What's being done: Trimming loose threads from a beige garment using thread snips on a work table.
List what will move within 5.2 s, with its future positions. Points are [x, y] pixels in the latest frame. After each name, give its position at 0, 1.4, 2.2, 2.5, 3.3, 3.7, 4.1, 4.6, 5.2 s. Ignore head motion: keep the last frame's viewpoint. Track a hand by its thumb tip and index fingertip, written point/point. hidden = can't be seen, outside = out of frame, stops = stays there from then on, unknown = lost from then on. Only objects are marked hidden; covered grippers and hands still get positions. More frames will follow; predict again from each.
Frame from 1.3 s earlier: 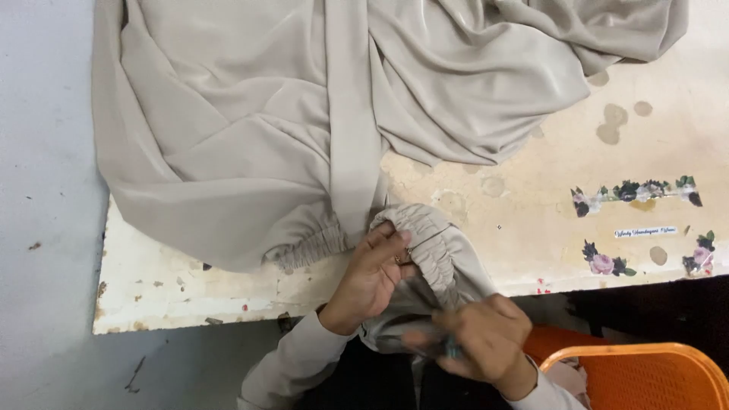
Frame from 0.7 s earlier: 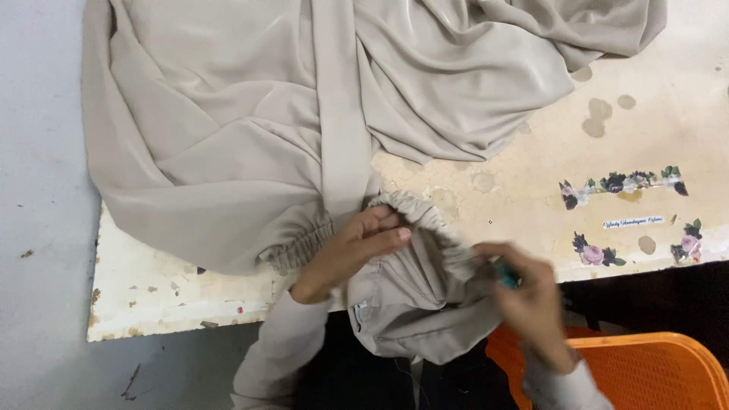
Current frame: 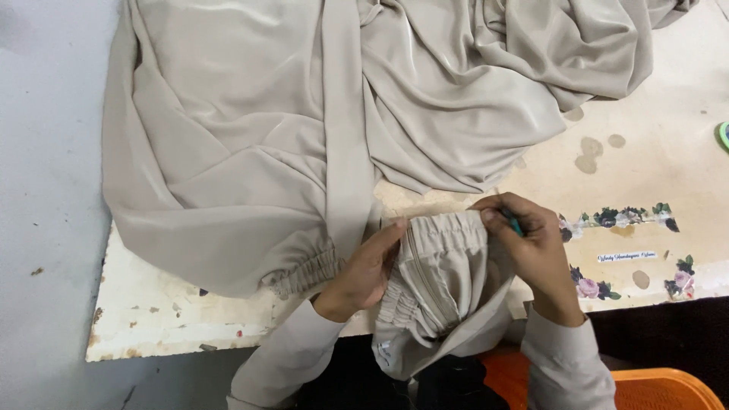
beige garment with elastic waistband: [439, 285] [414, 277] [408, 278] [404, 283] [394, 276] [399, 282] [405, 284] [397, 282] [394, 287]
teal-handled thread snips: [511, 220] [458, 248] [448, 300] [432, 295] [629, 274] [478, 301] [551, 271] [441, 294] [436, 283]
left hand: [397, 221]/[429, 223] [411, 220]/[406, 244] [399, 218]/[415, 223] [402, 224]/[409, 218] [334, 200]/[356, 197] [372, 224]/[361, 231] [374, 226]/[373, 224] [381, 236]/[382, 229] [391, 247]/[392, 225]
right hand: [477, 213]/[470, 204] [450, 248]/[464, 244] [444, 270]/[420, 275] [449, 262]/[415, 262] [628, 255]/[622, 242] [436, 283]/[440, 269] [519, 248]/[516, 254] [414, 294]/[435, 294] [411, 276]/[424, 289]

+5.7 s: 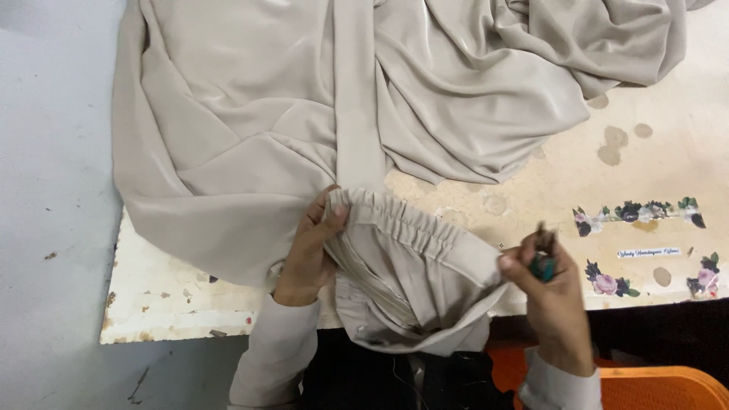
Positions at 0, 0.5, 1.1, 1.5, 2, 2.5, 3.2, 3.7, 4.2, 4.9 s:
beige garment with elastic waistband: [410, 273] [423, 274] [412, 281] [405, 268] [402, 264] [411, 289] [403, 283] [409, 286] [409, 289] [405, 290]
teal-handled thread snips: [542, 257] [548, 228] [530, 270] [437, 332] [446, 295] [454, 231] [457, 316] [454, 249] [439, 253] [451, 304]
left hand: [344, 205]/[349, 192] [371, 221]/[386, 197] [373, 205]/[378, 188] [362, 192]/[356, 174] [386, 180]/[375, 159] [407, 225]/[391, 262] [404, 188]/[384, 225] [401, 186]/[398, 213] [410, 192]/[412, 215] [401, 191]/[396, 218]
right hand: [501, 263]/[524, 263] [514, 227]/[524, 217] [497, 263]/[485, 261] [438, 340]/[429, 312] [419, 301]/[424, 285] [406, 241]/[419, 232] [455, 298]/[430, 284] [457, 255]/[466, 240] [444, 259]/[451, 243] [454, 277]/[446, 274]

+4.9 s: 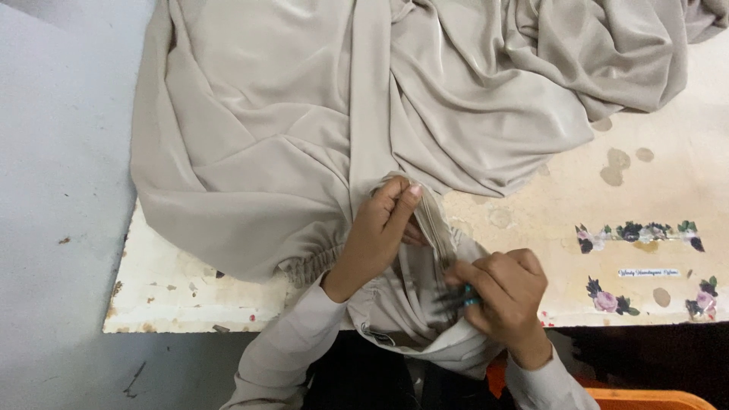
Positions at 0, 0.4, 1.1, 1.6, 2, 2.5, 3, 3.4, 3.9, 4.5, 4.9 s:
teal-handled thread snips: [458, 300] [467, 272] [458, 268] [454, 264] [442, 296] [487, 290] [443, 282] [496, 299] [460, 278] [456, 282] [457, 306]
left hand: [417, 187]/[409, 213] [414, 184]/[404, 212] [416, 190]/[411, 214] [417, 190]/[408, 215] [421, 194]/[413, 222] [406, 196]/[417, 207] [399, 212]/[412, 219] [399, 206]/[408, 191] [396, 203]/[413, 199] [401, 203]/[416, 205] [401, 209]/[417, 207]
right hand: [462, 274]/[454, 271] [470, 280]/[480, 264] [464, 270]/[468, 258] [464, 266]/[467, 264] [473, 274]/[444, 258] [474, 284]/[476, 265] [469, 266]/[451, 252] [461, 298]/[460, 291] [460, 277]/[469, 269] [458, 284]/[467, 270] [454, 268]/[452, 262]

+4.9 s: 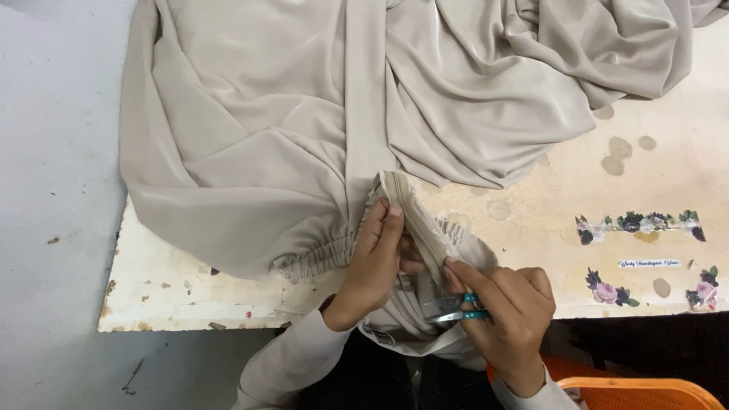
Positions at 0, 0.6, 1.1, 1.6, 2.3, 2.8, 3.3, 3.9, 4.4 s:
beige garment with elastic waistband: [419, 282] [420, 282] [418, 288] [419, 281] [426, 276] [424, 284] [422, 272] [427, 283] [395, 272]
teal-handled thread snips: [458, 309] [487, 286] [450, 270] [500, 288] [489, 337] [452, 276] [453, 293] [521, 251] [447, 273]
left hand: [399, 208]/[416, 205] [390, 207]/[404, 204] [394, 210]/[408, 202] [383, 204]/[391, 215] [382, 195]/[393, 208] [386, 196]/[397, 210] [411, 207]/[427, 188] [421, 222]/[439, 223] [414, 232]/[405, 216]
right hand: [454, 269]/[452, 263] [461, 291]/[478, 267] [453, 270]/[454, 263] [463, 286]/[486, 268] [460, 327]/[472, 320] [469, 272]/[463, 265] [466, 288]/[459, 259] [491, 255]/[491, 259] [415, 253]/[431, 234]

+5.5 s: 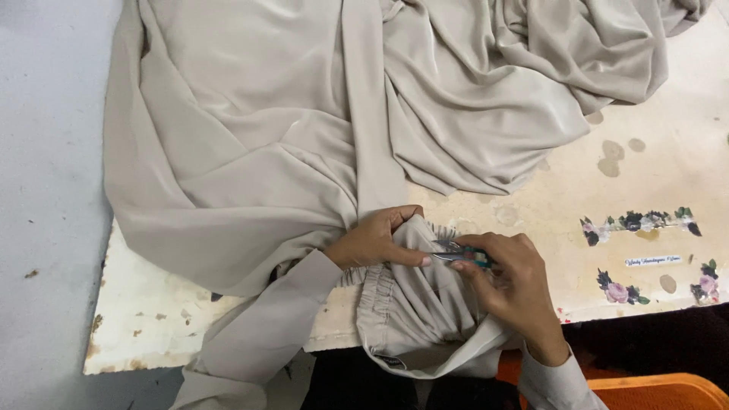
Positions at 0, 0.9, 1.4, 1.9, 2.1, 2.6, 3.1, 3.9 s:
beige garment with elastic waistband: [424, 298] [435, 293] [436, 292] [431, 291] [431, 290] [418, 282] [417, 281] [420, 275]
teal-handled thread snips: [465, 254] [521, 288] [487, 268] [487, 276] [565, 279] [493, 280] [444, 238] [463, 316]
left hand: [435, 262]/[424, 239] [426, 254]/[419, 207] [429, 250]/[434, 216] [434, 244]/[431, 228] [409, 225]/[395, 185] [401, 202]/[396, 179] [406, 200]/[395, 186] [367, 180]/[378, 171]
right hand: [452, 262]/[456, 240] [493, 282]/[491, 280] [477, 269]/[474, 260] [473, 270]/[464, 265] [555, 255]/[541, 282] [453, 275]/[473, 273] [455, 234]/[451, 229] [465, 289]/[464, 296]

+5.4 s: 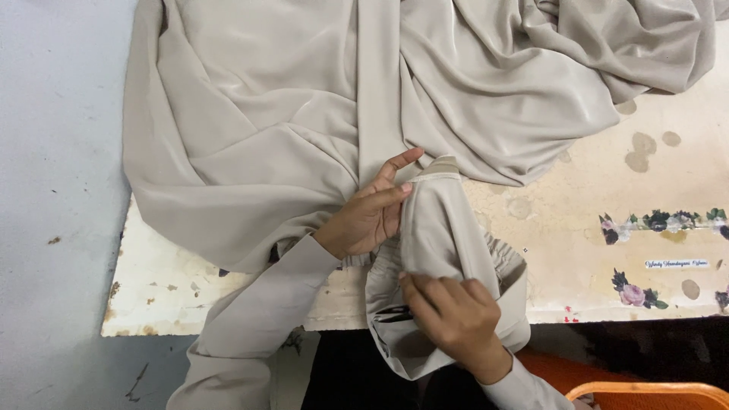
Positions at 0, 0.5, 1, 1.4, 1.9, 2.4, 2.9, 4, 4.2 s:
beige garment with elastic waistband: [442, 251] [420, 275] [418, 275] [419, 277] [422, 281] [424, 282] [421, 277] [400, 321] [396, 325]
teal-handled thread snips: [395, 313] [435, 236] [437, 245] [436, 245] [436, 260] [448, 264] [457, 278] [434, 337] hidden
left hand: [410, 185]/[422, 151] [408, 185]/[420, 152] [406, 186]/[417, 147] [408, 187]/[416, 150] [410, 188]/[413, 150] [411, 190]/[414, 152] [412, 188]/[419, 146] [288, 324]/[304, 313] [268, 346]/[279, 332]
right hand: [404, 273]/[408, 283] [436, 241]/[447, 229] [442, 247]/[450, 238] [438, 249]/[448, 240] [442, 262]/[449, 255] [450, 266]/[452, 253] [437, 273]/[436, 255] [436, 334]/[420, 315] [402, 347]/[393, 359]

